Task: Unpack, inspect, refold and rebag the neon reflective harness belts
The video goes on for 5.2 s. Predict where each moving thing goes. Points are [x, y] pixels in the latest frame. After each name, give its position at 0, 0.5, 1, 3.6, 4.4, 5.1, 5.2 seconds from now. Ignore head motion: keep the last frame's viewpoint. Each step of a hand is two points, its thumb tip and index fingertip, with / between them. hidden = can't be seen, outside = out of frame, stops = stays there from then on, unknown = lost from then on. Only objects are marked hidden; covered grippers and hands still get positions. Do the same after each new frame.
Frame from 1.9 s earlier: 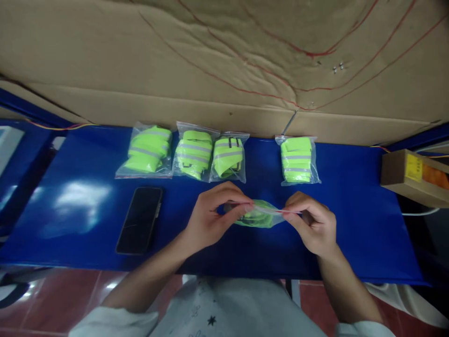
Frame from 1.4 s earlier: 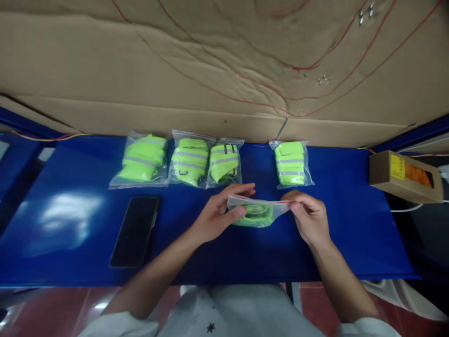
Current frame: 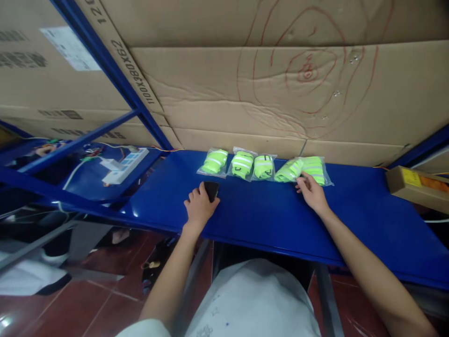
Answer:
black smartphone: [209, 193] [208, 204] [208, 201] [209, 207] stops
left hand: [216, 197]/[202, 184] [206, 213]/[197, 198] [206, 217]/[207, 209] [216, 227]/[205, 213] [213, 228]/[210, 216] [214, 231]/[207, 224] [214, 230]/[204, 221]
right hand: [298, 180]/[300, 172] [292, 176]/[293, 170] [303, 180]/[310, 171] unknown

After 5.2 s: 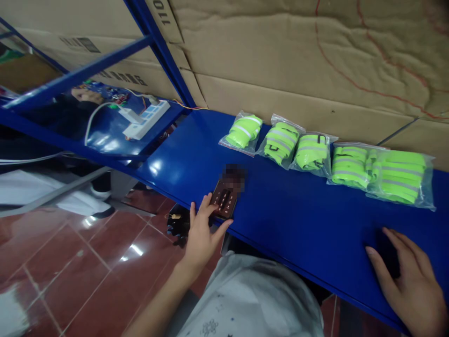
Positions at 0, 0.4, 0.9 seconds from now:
left hand: [229, 220]/[220, 207] [229, 220]/[217, 201] [229, 217]/[214, 194]

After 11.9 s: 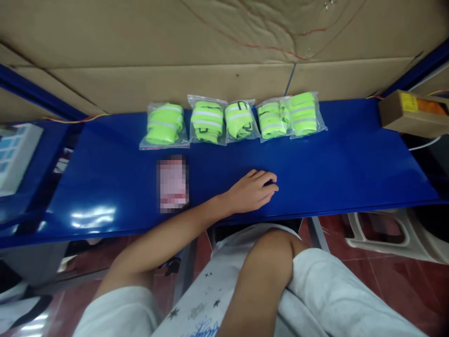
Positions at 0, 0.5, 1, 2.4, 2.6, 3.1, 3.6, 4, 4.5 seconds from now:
clear plastic zip bag: [165, 126] [165, 126] [165, 126] [162, 108] [175, 102] [246, 151] [258, 154] [263, 156] [273, 169]
neon reflective harness belt: [165, 124] [165, 124] [165, 124] [162, 103] [180, 98] [248, 148] [259, 150] [262, 152] [272, 171]
left hand: [273, 192]/[276, 191] [274, 181]/[279, 172] [280, 206]/[285, 164] [174, 111]/[152, 93] [152, 83]/[186, 88] [237, 141]/[251, 145] [255, 152]/[243, 137] [244, 146]/[240, 137] [258, 174]/[242, 134]

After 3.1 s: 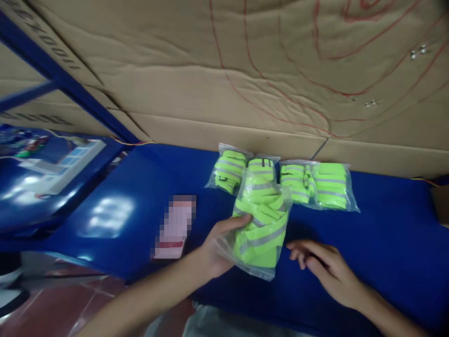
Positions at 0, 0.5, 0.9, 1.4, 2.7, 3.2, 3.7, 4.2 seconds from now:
clear plastic zip bag: [258, 226] [272, 223] [277, 239] [285, 256] [254, 265] [258, 274] [258, 273] [267, 297]
neon reflective harness belt: [261, 223] [273, 219] [276, 233] [283, 258] [255, 268] [258, 278] [257, 277] [262, 299]
left hand: [251, 217]/[265, 218] [268, 229]/[259, 199] [257, 223]/[256, 202] [266, 261]/[258, 208] [260, 221]/[267, 229] [264, 226]/[274, 238] [267, 227]/[275, 237] [277, 262]/[286, 254]
right hand: [303, 260]/[289, 250] [297, 255]/[302, 226] [309, 288]/[301, 256] [309, 259]/[296, 238] [296, 250]/[292, 245] [290, 252]/[286, 255] [287, 247]/[287, 254] [286, 256]/[287, 271]

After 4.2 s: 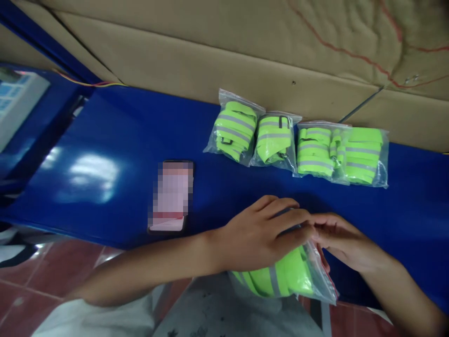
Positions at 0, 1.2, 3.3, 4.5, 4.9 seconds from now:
clear plastic zip bag: [282, 271] [293, 227] [299, 219] [292, 224] [297, 224]
neon reflective harness belt: [277, 274] [293, 230] [300, 218] [293, 223] [298, 223]
left hand: [299, 242]/[308, 232] [293, 259]/[312, 206] [282, 215]/[317, 204] [288, 228]/[332, 224] [282, 221]/[314, 206]
right hand: [308, 235]/[304, 246] [322, 219]/[326, 211] unknown

